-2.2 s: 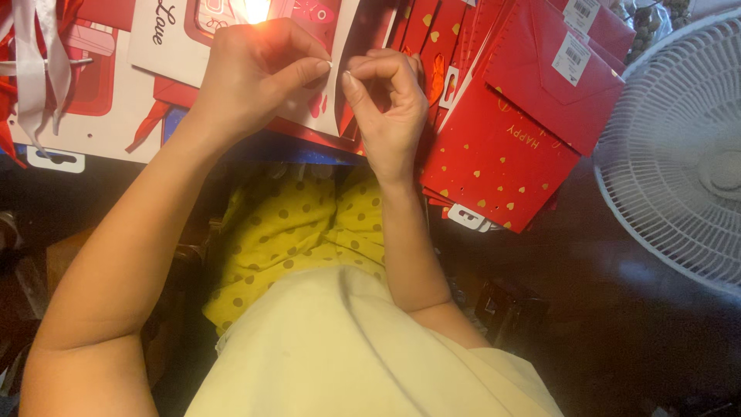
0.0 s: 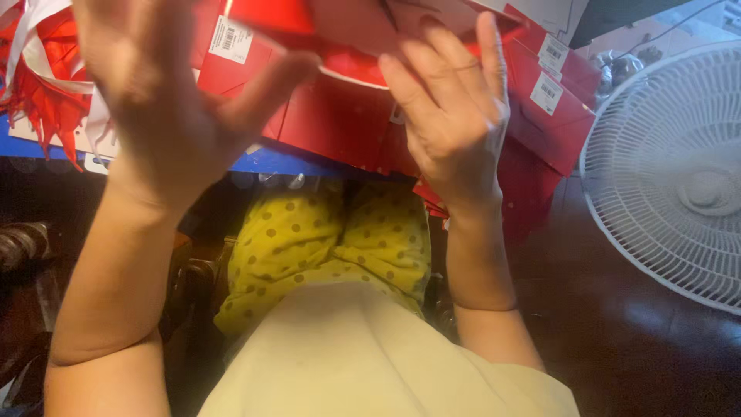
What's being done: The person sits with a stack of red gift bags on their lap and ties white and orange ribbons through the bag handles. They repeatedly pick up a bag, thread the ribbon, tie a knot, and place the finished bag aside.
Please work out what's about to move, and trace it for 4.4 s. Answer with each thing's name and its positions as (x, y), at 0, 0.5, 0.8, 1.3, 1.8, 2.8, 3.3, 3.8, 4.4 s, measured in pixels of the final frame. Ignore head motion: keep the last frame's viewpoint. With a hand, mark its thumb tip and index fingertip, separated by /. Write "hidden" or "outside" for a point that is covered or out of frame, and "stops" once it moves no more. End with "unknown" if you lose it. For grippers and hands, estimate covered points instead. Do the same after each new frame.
white gift bag with pink sardine tin print: (347, 29) (403, 43) (366, 28) (370, 40) (336, 49) (334, 36) (322, 60) (322, 60) (332, 69)
stack of red gift bags: (527, 133) (527, 133) (527, 133) (527, 133) (527, 133) (527, 133) (505, 144) (519, 124) (457, 205)
left hand: (278, 62)/outside (355, 31)/(356, 31) outside outside (268, 26)/(270, 16) (433, 146)/(442, 121) (444, 222)/(497, 192) (463, 193)/(512, 156) (269, 5)/outside
right hand: (412, 85)/(394, 57) (377, 92)/(367, 74) (357, 50)/(351, 35) (347, 30)/(342, 10) (559, 173)/(571, 168) (568, 8)/(552, 2) (500, 125)/(525, 93) (493, 104)/(519, 67) (423, 55)/(450, 7)

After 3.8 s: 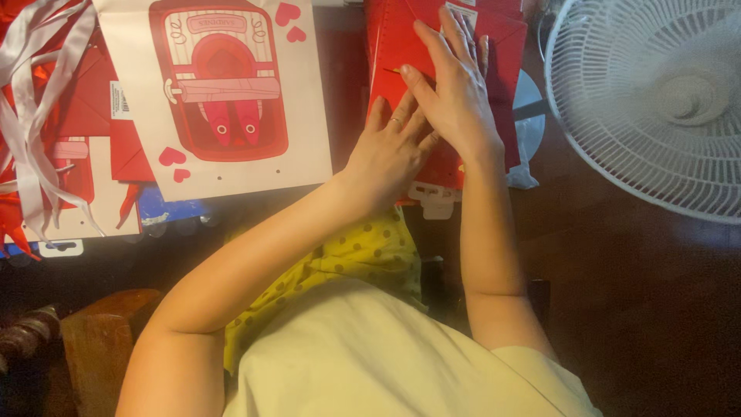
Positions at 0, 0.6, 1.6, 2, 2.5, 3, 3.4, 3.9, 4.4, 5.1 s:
white gift bag with pink sardine tin print: (220, 81) (229, 88) (224, 111) (275, 135) (440, 77) stops
red gift bag with gold hearts: (127, 139) (127, 139) (127, 139) (127, 139) (127, 139) (127, 139) (192, 111) (177, 99) stops
stack of red gift bags: (440, 81) (402, 183) stops
red ribbon handle: hidden hidden hidden hidden (282, 96) (282, 96) (282, 96) (254, 71) (247, 69) (242, 77)
left hand: (412, 167)/(445, 116) (133, 48)/outside (133, 65)/(115, 5) (172, 81)/(152, 9) (263, 122)/(269, 91) (287, 127)/(277, 119) (288, 123)/(276, 124) (248, 98)/(246, 103) (236, 84)/(240, 94) (252, 116)/(245, 114)
right hand: (406, 69)/(420, 23) (300, 46)/outside (310, 64)/(319, 18) (363, 95)/(392, 41) (512, 64)/(554, 20) (313, 91)/(301, 77) (307, 116)/(299, 99) (275, 125)/(274, 99) (268, 124)/(271, 82) (275, 121)/(269, 90)

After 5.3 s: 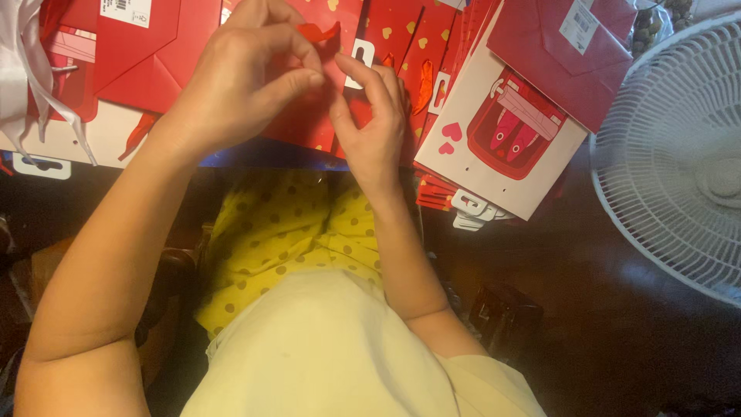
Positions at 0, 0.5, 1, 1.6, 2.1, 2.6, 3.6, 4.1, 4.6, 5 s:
red gift bag with gold hearts: (226, 46) (226, 48) (229, 55) (230, 51) (225, 51) (226, 53) (225, 54) (224, 54) (225, 60) (221, 61)
red ribbon handle: (321, 35) (328, 33) (326, 28) (318, 24) (316, 24) (315, 27) (319, 31) (320, 30) (326, 42) (330, 48)
left hand: (311, 81)/(303, 70) (326, 89)/(326, 77) (317, 73)/(311, 68) (314, 82)/(309, 73) (306, 77)/(301, 72) (306, 75)/(297, 71) (309, 84)/(310, 68) (304, 65)/(299, 58) (302, 38)/(292, 16) (316, 58)/(305, 54)
right hand: (335, 99)/(339, 60) (340, 97)/(341, 54) (353, 92)/(374, 48) (338, 101)/(346, 67) (323, 86)/(335, 65) (327, 85)/(330, 75) (335, 90)/(344, 83) (339, 86)/(354, 68) (336, 93)/(348, 80) (345, 75)/(349, 86)

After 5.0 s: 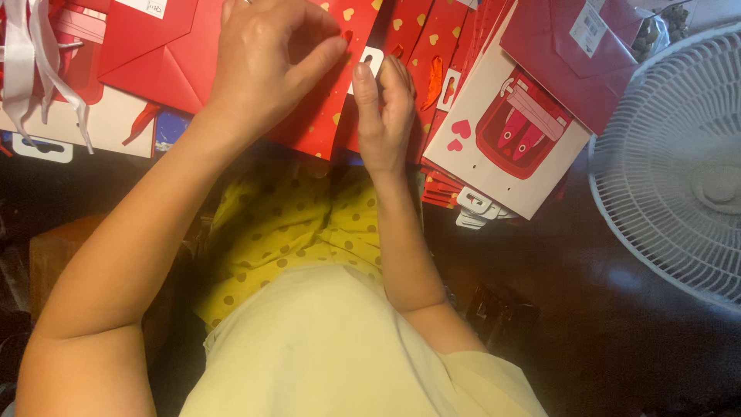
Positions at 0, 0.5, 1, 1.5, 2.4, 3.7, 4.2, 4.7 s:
red ribbon handle: (346, 41) (344, 69) (340, 126) hidden hidden hidden hidden hidden
left hand: (329, 50)/(318, 46) (331, 84)/(314, 81) (322, 168)/(318, 165) (353, 61)/(341, 36) (325, 60)/(318, 54) (328, 63)/(325, 55) (329, 66)/(328, 54) (326, 63)/(321, 60)
right hand: (358, 68)/(360, 80) (354, 64)/(361, 81) (355, 60)/(365, 80) (361, 72)/(357, 83) (363, 79)/(352, 54) (352, 64)/(356, 67) (353, 83)/(357, 71) (352, 86)/(354, 72)

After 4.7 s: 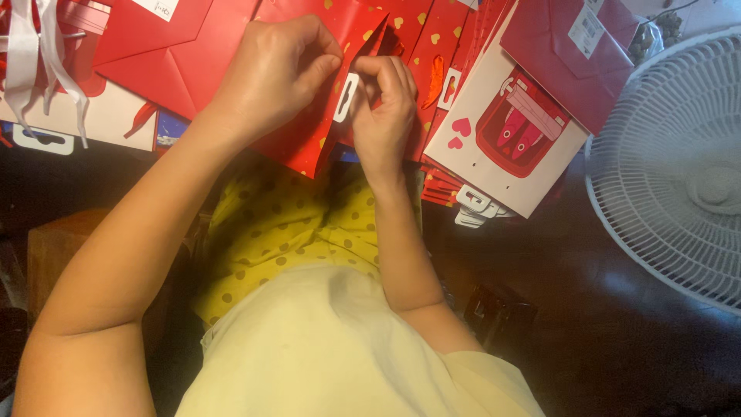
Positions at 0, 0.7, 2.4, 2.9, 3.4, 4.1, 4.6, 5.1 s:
red gift bag with gold hearts: (243, 53) (243, 55) (228, 49) (255, 53) (257, 25) (309, 23) (262, 19) (253, 20)
red ribbon handle: hidden hidden hidden hidden hidden (392, 94) (357, 68) (355, 66)
right hand: (356, 83)/(359, 69) (365, 71)/(368, 60) outside (342, 158)/(326, 83) (404, 92)/(368, 56) (430, 60)/(425, 51) (370, 58)/(366, 41) (354, 68)/(384, 19)

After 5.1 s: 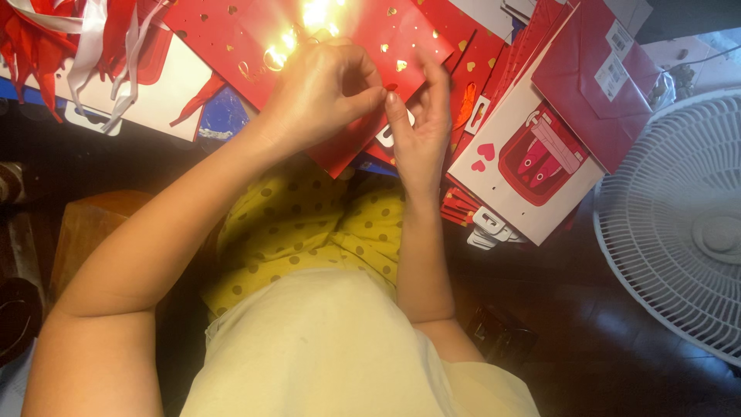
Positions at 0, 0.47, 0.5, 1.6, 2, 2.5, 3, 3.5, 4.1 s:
red gift bag with gold hearts: (307, 41) (305, 39) (304, 39) (304, 39) (296, 40) (298, 38) (294, 41) (291, 40) (296, 44)
red ribbon handle: (390, 90) (391, 102) (391, 101) (393, 110) (393, 141) (379, 118) (388, 151) (376, 153) (391, 135)
left hand: (374, 95)/(363, 92) (373, 127)/(368, 122) (376, 120)/(371, 116) (377, 122)/(369, 125) (388, 105)/(392, 91) (388, 96)/(391, 98) (391, 118)/(377, 88) (371, 107)/(365, 90) (374, 78)/(366, 72)
right hand: (390, 92)/(423, 51) (394, 97)/(393, 80) (393, 97)/(393, 79) (390, 101)/(391, 78) (387, 112)/(401, 62) (385, 101)/(389, 76) (414, 94)/(443, 58) (414, 95)/(437, 61) (410, 94)/(426, 74)

